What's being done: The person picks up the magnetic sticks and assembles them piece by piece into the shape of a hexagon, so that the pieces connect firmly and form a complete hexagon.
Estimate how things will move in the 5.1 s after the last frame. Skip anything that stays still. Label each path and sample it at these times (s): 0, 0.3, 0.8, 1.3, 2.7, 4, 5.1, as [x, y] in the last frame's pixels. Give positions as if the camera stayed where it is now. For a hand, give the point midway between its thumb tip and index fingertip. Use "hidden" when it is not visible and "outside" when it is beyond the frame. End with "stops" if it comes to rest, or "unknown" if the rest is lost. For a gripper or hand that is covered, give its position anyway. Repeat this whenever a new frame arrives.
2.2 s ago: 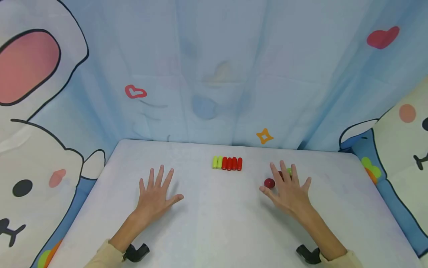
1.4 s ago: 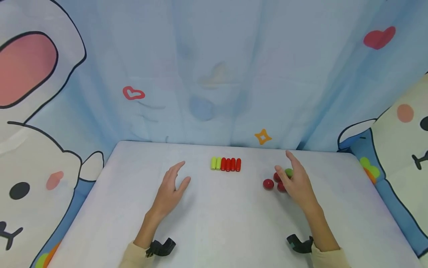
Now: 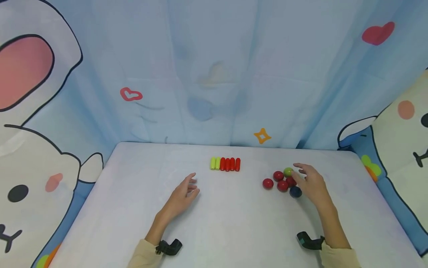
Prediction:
lime green magnetic stick: [213, 163] [213, 163] [213, 163] [213, 163] [201, 168] [201, 171] [206, 180]
red magnetic ball: [291, 182] [291, 182] [291, 182] [291, 182] [295, 181] [287, 164] [240, 179]
left hand: [210, 180] [210, 181] [214, 176] [223, 165] [214, 168] [214, 170] [219, 179]
right hand: [302, 166] [303, 170] [302, 175] [301, 176] [304, 178] [300, 159] [254, 173]

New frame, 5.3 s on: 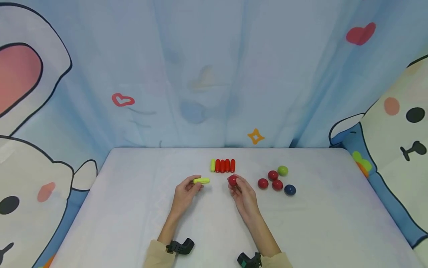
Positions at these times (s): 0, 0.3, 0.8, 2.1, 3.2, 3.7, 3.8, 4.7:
lime green magnetic stick: [201, 181] [205, 182] [211, 186] [208, 190] [201, 193] [199, 192] stops
red magnetic ball: [233, 180] [232, 181] [227, 185] [221, 188] [212, 188] [208, 186] [206, 185] [202, 188]
left hand: [214, 179] [216, 180] [223, 183] [223, 188] [225, 186] [222, 184] stops
right hand: [247, 174] [245, 175] [240, 178] [234, 180] [233, 184] stops

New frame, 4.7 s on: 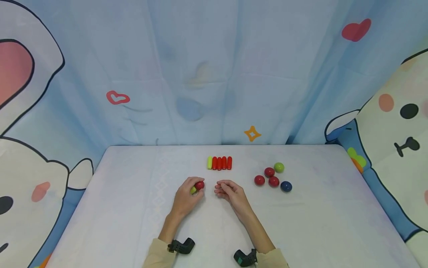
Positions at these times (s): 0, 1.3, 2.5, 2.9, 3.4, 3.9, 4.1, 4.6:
red magnetic ball: [199, 185] [186, 183] [185, 181] [185, 180] [188, 181] [188, 183] hidden hidden
red magnetic stick: [229, 163] [233, 164] [223, 167] [213, 173] [204, 177] [196, 181] [193, 180] [192, 181]
left hand: [216, 183] [202, 177] [201, 176] [201, 176] [205, 177] [206, 178] [203, 177] [202, 178]
right hand: [231, 182] [240, 167] [230, 164] [223, 170] [214, 175] [214, 176] [219, 173] [228, 168]

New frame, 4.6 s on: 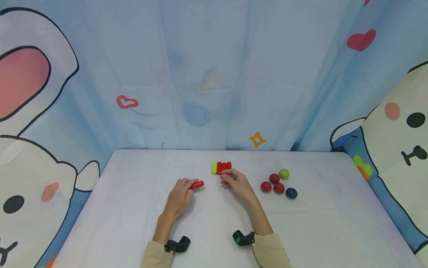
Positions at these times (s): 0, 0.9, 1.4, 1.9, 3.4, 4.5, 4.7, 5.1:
green magnetic ball: [284, 173] [284, 173] [284, 173] [284, 173] hidden [287, 176] [291, 171] [268, 162]
right hand: [233, 173] [238, 171] [242, 169] [243, 169] [275, 170] [296, 173] [298, 167] [278, 159]

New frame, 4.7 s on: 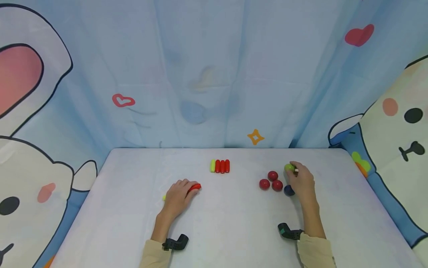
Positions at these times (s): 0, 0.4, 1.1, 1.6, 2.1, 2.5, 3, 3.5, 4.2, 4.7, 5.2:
lime green magnetic stick: [165, 198] [164, 197] [166, 197] [168, 197] [169, 197] [169, 197] [170, 196] [169, 189] [162, 199] [161, 194] [162, 194]
red magnetic stick: [195, 188] [195, 189] [197, 190] [198, 192] [200, 194] [200, 195] [200, 194] [197, 191] [193, 194] hidden hidden
green magnetic ball: [290, 168] [266, 160] [226, 180] [213, 194] [212, 193] [212, 194] [212, 193] [207, 192] [200, 190] stops
left hand: [210, 185] [211, 186] [213, 187] [215, 189] [217, 193] [217, 193] [217, 193] [211, 189] [210, 187] [210, 187] [214, 188]
right hand: [297, 164] [276, 157] [237, 175] [224, 189] [223, 188] [223, 189] [223, 188] [225, 188] [231, 184] [233, 182] [235, 181]

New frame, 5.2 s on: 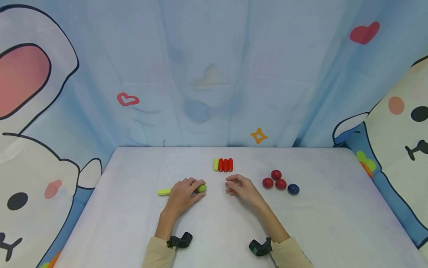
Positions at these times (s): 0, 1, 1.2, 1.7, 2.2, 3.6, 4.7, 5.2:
red magnetic stick: [231, 165] [231, 165] [231, 165] [231, 165] [231, 165] [237, 168] [214, 181] [210, 182]
right hand: [238, 180] [239, 178] [239, 175] [243, 165] [240, 164] [247, 168] [229, 178] [225, 179]

